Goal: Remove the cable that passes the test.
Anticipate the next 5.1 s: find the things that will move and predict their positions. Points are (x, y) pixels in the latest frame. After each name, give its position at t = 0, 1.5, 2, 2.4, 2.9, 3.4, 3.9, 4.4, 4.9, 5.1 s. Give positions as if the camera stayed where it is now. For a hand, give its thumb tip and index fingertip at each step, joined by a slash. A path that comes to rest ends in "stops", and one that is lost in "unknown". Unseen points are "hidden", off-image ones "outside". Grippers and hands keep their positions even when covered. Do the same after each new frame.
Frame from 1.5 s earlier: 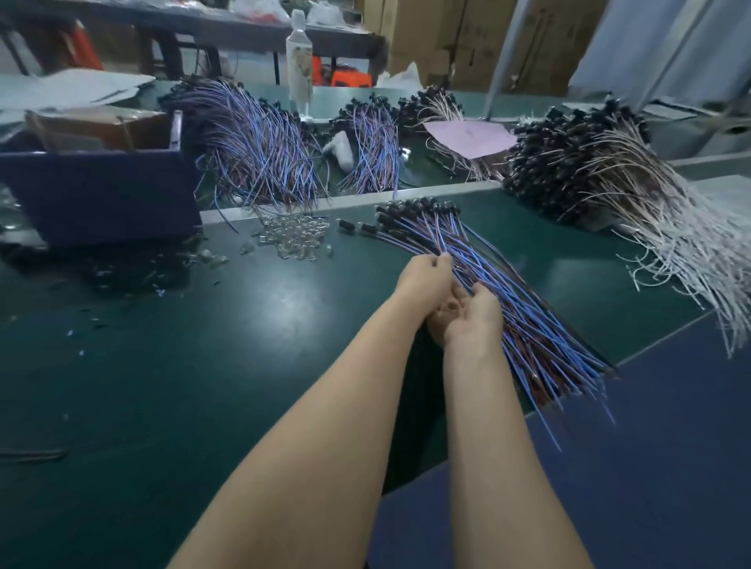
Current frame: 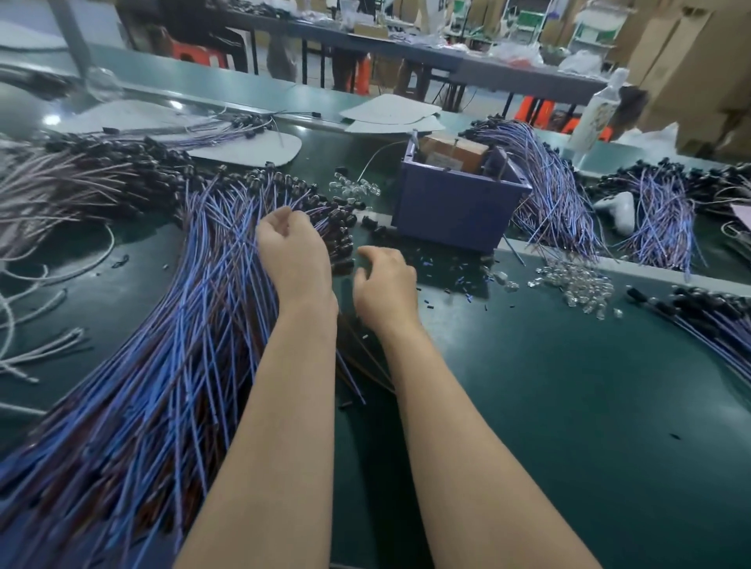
blue and brown cable with black socket: hidden (510, 292) (511, 300) (524, 318) (536, 314) (510, 308) (509, 310) (496, 303) (500, 295) (493, 296)
left hand: (296, 219)/(293, 209) (468, 257)/(487, 260) (448, 250)/(459, 253) (440, 251)/(459, 260) (417, 259)/(382, 240) (465, 253)/(473, 261) (474, 266)/(482, 269) (471, 264)/(472, 239) (466, 264)/(477, 255) (464, 268)/(476, 262)
right hand: (363, 265)/(358, 248) (657, 308)/(698, 307) (509, 279)/(505, 311) (495, 278)/(488, 296) (518, 276)/(506, 290) (497, 288)/(490, 289) (519, 283)/(515, 273) (511, 273)/(513, 247) (526, 276)/(528, 265) (506, 282)/(510, 269)

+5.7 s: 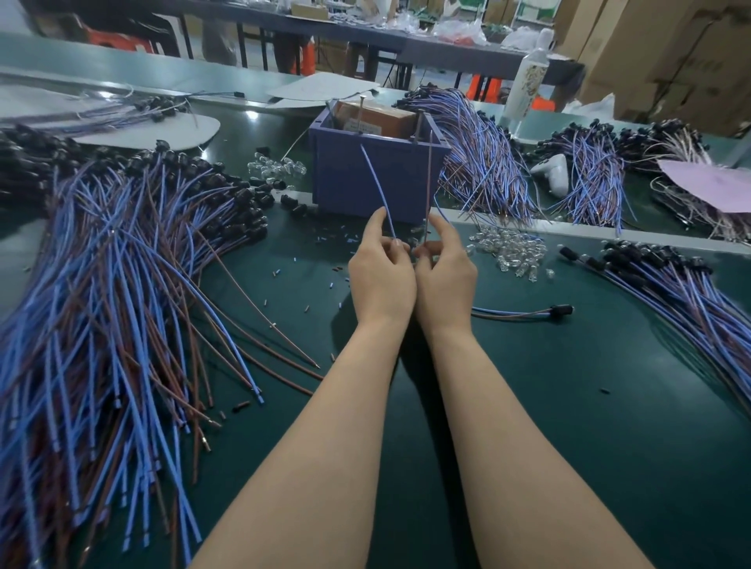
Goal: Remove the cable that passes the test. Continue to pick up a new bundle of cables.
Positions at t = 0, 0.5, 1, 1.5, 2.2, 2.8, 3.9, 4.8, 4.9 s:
left hand: (394, 240)/(382, 203) (389, 236)/(368, 199) (385, 230)/(369, 189) (383, 234)/(368, 195) (380, 233)/(361, 193) (379, 238)/(357, 198) (385, 233)/(372, 195) stops
right hand: (423, 250)/(428, 211) (422, 253)/(424, 216) (417, 249)/(420, 222) (412, 249)/(412, 221) stops

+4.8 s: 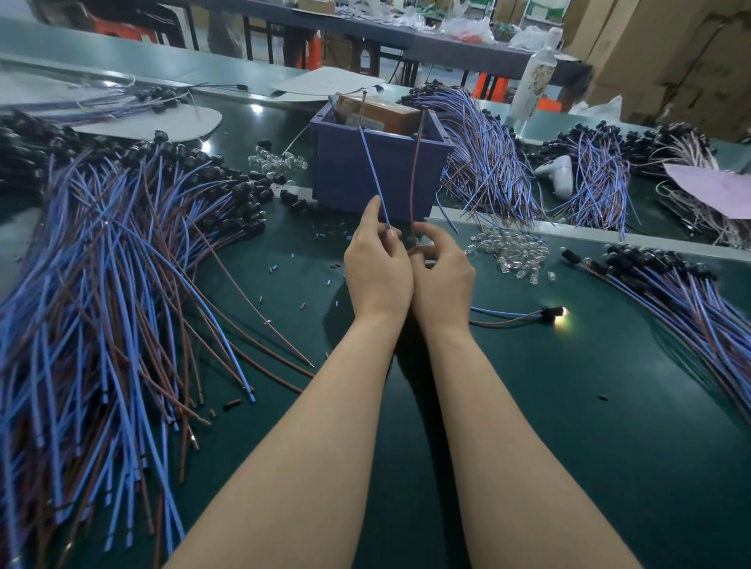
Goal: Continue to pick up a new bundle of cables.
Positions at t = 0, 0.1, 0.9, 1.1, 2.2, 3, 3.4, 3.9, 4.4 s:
blue and brown cable with black socket: (414, 270) (414, 270) (415, 268) (428, 231) (729, 356) hidden hidden hidden hidden
left hand: (387, 230)/(375, 192) (387, 230)/(375, 192) (407, 225)/(410, 223) (418, 197)/(431, 197) (708, 332)/(706, 353) (221, 174)/(222, 154) (135, 190)/(142, 183) (137, 186)/(142, 166) (165, 187)/(170, 170)
right hand: (414, 249)/(411, 223) (413, 250)/(411, 222) (415, 240)/(408, 230) (417, 216)/(409, 205) (724, 342)/(716, 336) (259, 245)/(248, 264) (191, 225)/(205, 217) (208, 220)/(222, 223) (234, 250)/(236, 233)

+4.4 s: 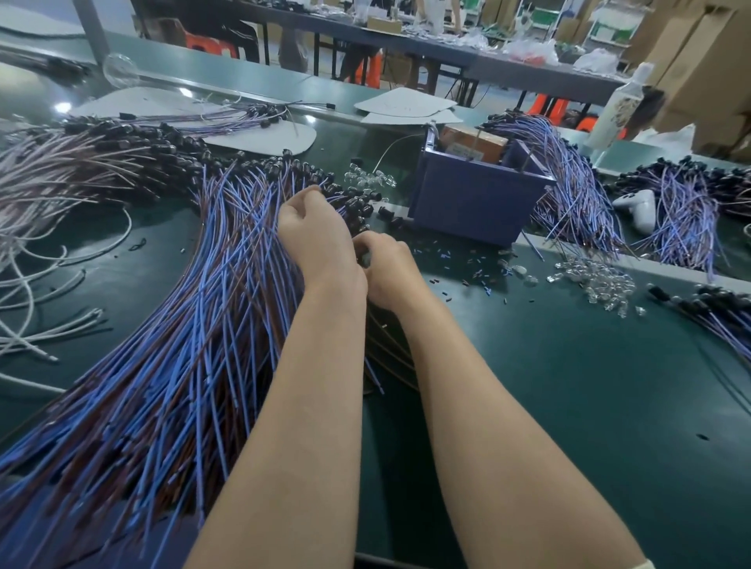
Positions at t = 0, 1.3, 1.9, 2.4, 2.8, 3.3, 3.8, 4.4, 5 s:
blue and brown cable with black socket: hidden (526, 255) (585, 285) (604, 290) (636, 309) (563, 295) (535, 290) (525, 308) (521, 303)
left hand: (316, 203)/(321, 189) (459, 225)/(478, 229) (480, 248)/(503, 252) (495, 265)/(510, 281) (448, 254)/(455, 240) (515, 250)/(524, 255) (488, 251)/(497, 254) (489, 250)/(487, 214) (494, 263)/(498, 253)
right hand: (347, 258)/(346, 243) (695, 338)/(708, 330) (589, 268)/(565, 275) (596, 277)/(588, 282) (605, 281)/(603, 283) (529, 262)/(514, 275) (520, 271)/(508, 278) (547, 272)/(549, 247) (538, 272)/(535, 253)

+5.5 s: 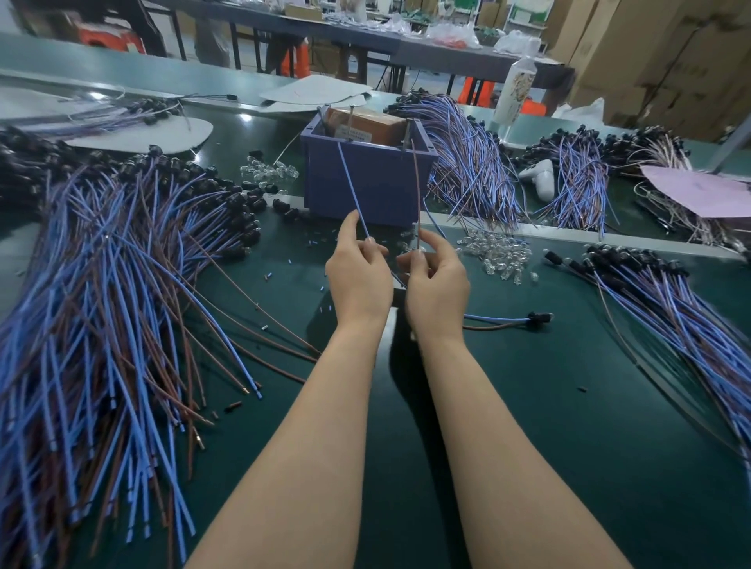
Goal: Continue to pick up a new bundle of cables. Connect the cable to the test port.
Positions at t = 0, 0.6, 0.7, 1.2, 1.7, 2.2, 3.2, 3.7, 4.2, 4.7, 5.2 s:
blue and brown cable with black socket: (408, 285) (408, 285) (407, 285) (402, 281) (400, 282) (401, 282) (554, 224) (704, 353) hidden hidden hidden
left hand: (365, 237)/(355, 205) (373, 247)/(372, 228) (369, 245)/(358, 217) (372, 245)/(358, 210) (372, 244)/(359, 211) (373, 245)/(360, 212) (566, 125)/(566, 107) (664, 318)/(685, 338) (619, 296)/(625, 298) (415, 215)/(423, 203) (126, 192)/(136, 184)
right hand: (419, 251)/(416, 228) (418, 249)/(416, 228) (419, 249)/(419, 224) (410, 255)/(410, 226) (409, 257)/(404, 225) (408, 257)/(402, 226) (542, 182)/(530, 193) (708, 358)/(694, 341) (648, 328)/(623, 311) (483, 261)/(481, 249) (191, 235)/(198, 217)

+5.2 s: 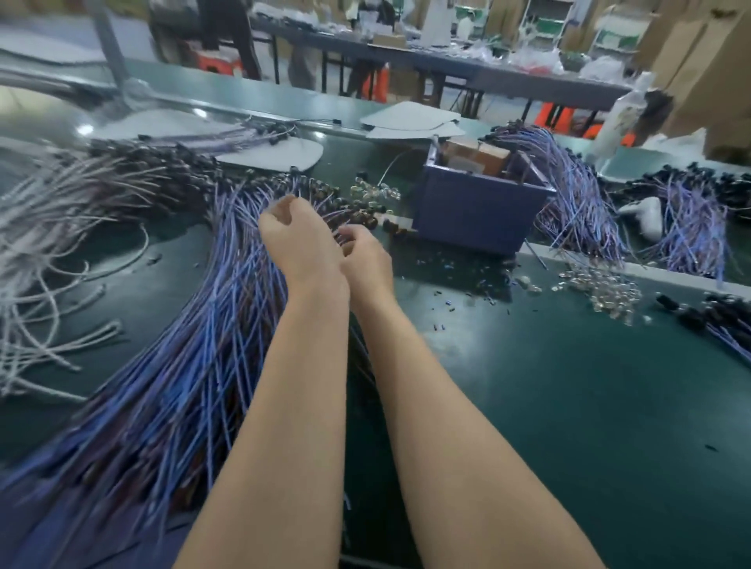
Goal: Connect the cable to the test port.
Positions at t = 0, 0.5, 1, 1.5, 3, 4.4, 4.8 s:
blue and brown cable with black socket: hidden hidden (358, 256) (437, 256) (598, 276) (575, 289) (529, 289)
left hand: (300, 209)/(302, 202) (286, 210)/(285, 202) (370, 205)/(375, 197) (513, 235)/(517, 236) (530, 285)/(532, 289) (524, 265)/(537, 273) (474, 261)/(484, 261)
right hand: (331, 247)/(334, 231) (326, 240)/(316, 253) (403, 204)/(384, 209) (527, 236)/(510, 243) (557, 271)/(549, 282) (542, 267)/(527, 275) (518, 266)/(506, 261)

